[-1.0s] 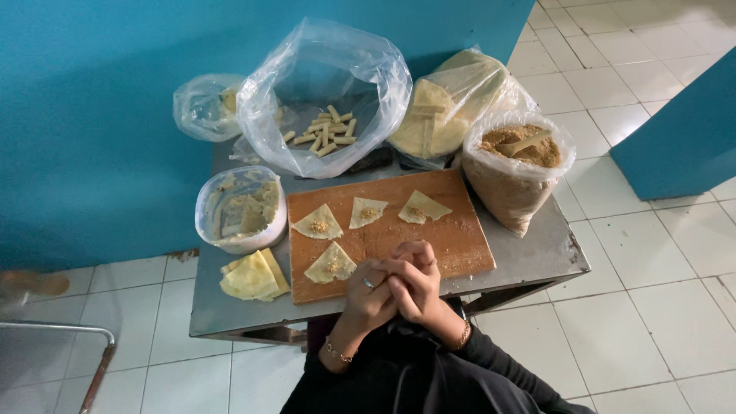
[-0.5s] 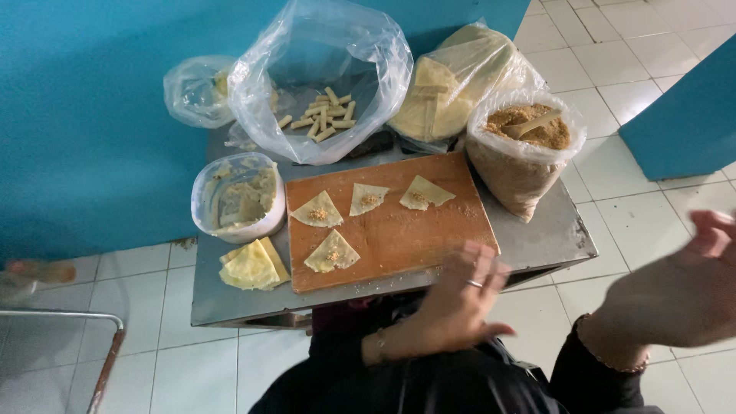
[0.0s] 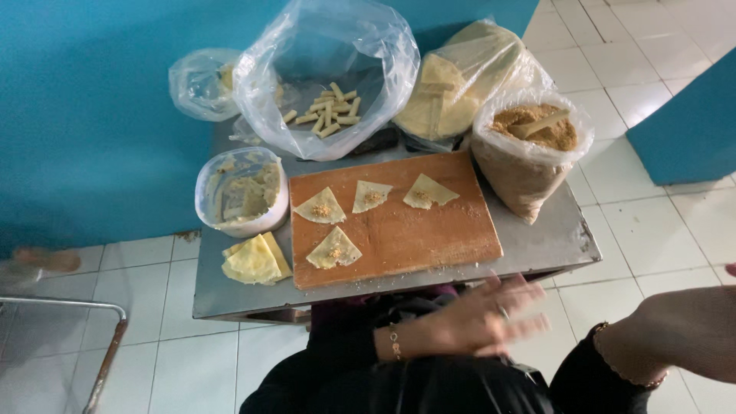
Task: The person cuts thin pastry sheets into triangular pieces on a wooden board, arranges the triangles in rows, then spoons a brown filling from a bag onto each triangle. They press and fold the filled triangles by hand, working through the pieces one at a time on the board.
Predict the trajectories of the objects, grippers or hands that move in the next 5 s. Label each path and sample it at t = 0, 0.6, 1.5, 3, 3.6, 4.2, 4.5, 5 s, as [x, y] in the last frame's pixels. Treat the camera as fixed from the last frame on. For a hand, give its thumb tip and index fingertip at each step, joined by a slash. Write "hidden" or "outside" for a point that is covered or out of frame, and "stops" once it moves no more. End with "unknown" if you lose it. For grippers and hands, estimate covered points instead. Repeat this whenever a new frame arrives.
wooden cutting board: [393, 220] [393, 220] [391, 204] stops
left hand: [522, 357]/[550, 314] [343, 311]/[336, 295] [383, 304]/[352, 264] [467, 316]/[461, 276] [531, 359]/[539, 333] [445, 269]/[442, 258] [461, 337]/[469, 308] [434, 292]/[436, 263]
right hand: outside [726, 318]/[701, 273] [462, 267]/[459, 242] [610, 254]/[610, 250] [637, 260]/[637, 258] [585, 263]/[590, 260] [578, 266]/[582, 262] [574, 265]/[578, 260]

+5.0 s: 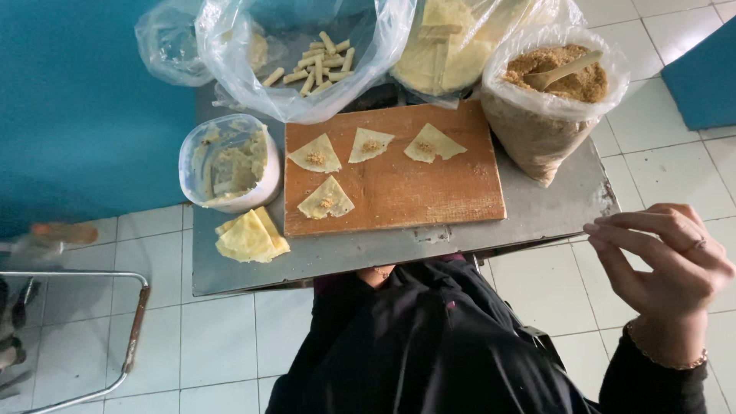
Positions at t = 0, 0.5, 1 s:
left hand: [441, 256]/[443, 226] [481, 252]/[481, 235] [372, 265]/[352, 216]
right hand: [594, 230]/[599, 226] [562, 214]/[562, 210] [422, 230]/[412, 195]

